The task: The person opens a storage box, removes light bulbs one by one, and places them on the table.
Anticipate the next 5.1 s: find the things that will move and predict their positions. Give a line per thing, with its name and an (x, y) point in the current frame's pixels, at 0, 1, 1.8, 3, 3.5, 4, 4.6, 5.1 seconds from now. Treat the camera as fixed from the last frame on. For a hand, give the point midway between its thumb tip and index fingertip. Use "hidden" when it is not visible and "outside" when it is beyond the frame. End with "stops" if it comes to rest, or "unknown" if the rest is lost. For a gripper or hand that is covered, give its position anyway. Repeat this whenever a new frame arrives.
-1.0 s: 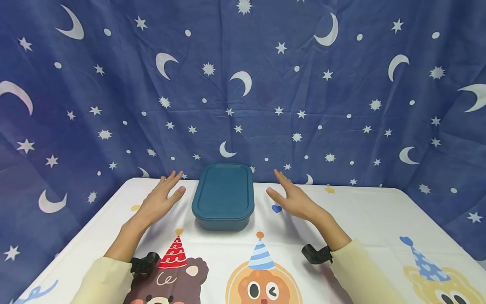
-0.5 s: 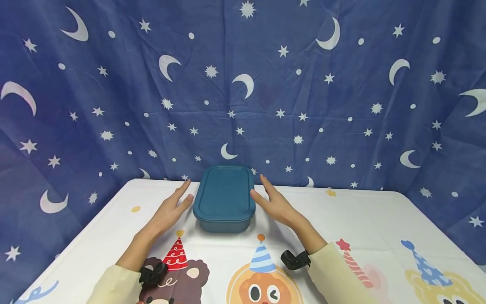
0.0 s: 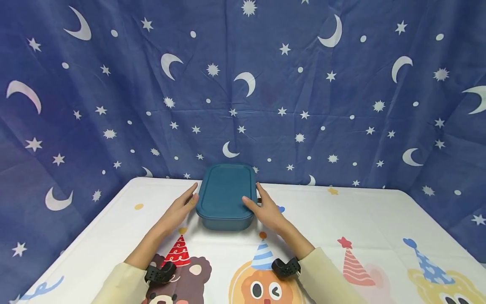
teal plastic lid: (227, 191) (226, 191) (225, 186) (193, 176) (176, 178) (159, 180) (151, 184) (152, 189)
left hand: (197, 188) (203, 193) (201, 188) (166, 178) (148, 178) (128, 179) (119, 184) (122, 188)
right hand: (250, 188) (250, 192) (249, 187) (217, 181) (198, 185) (178, 192) (168, 194) (168, 200)

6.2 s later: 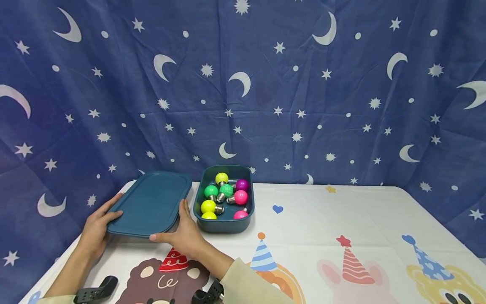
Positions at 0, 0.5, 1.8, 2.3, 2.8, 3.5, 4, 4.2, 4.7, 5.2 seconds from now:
teal plastic lid: (150, 203) (151, 207) (153, 215) stops
left hand: (122, 199) (124, 205) (127, 212) unknown
right hand: (167, 214) (166, 217) (161, 229) (161, 230) (158, 222) (183, 197) (211, 191) (211, 193) (210, 199) (208, 205)

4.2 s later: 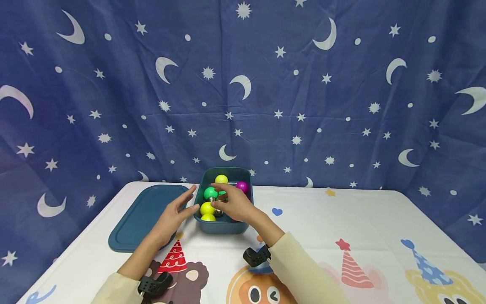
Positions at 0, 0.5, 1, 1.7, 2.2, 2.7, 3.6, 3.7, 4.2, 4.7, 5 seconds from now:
yellow light bulb: (210, 209) (210, 209) (210, 209) (208, 207) (215, 190) (227, 183) (262, 175) (265, 178) (265, 189) (263, 193) (263, 194)
right hand: (210, 195) (210, 200) (207, 207) (206, 207) (214, 189) (228, 181) (262, 173) (264, 175) (265, 187) stops

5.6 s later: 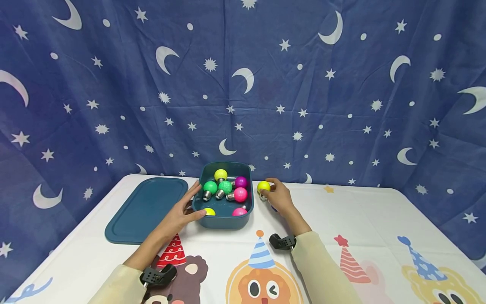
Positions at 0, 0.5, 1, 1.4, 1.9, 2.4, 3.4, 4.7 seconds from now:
right hand: (263, 185) (263, 185) (263, 185) (264, 184) (267, 177) (263, 170) (233, 179) (205, 206)

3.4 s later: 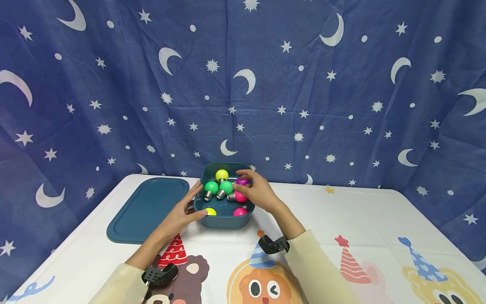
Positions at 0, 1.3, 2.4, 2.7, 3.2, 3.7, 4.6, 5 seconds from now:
yellow light bulb: (211, 213) (211, 213) (209, 209) (211, 209) (211, 208) (209, 208) (225, 190) (241, 180)
right hand: (234, 179) (207, 206) (206, 209) (208, 206) (208, 207) (206, 208) (222, 189) (238, 178)

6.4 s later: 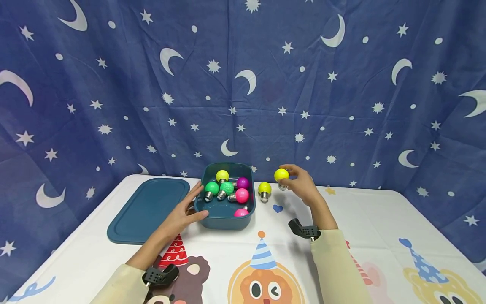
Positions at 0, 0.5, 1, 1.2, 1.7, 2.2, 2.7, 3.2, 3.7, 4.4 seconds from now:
yellow light bulb: (282, 177) (284, 185) (282, 190) stops
right hand: (279, 174) (281, 182) (280, 187) (280, 187) (280, 186) (280, 187) (280, 186) (283, 179) (278, 166) (245, 175)

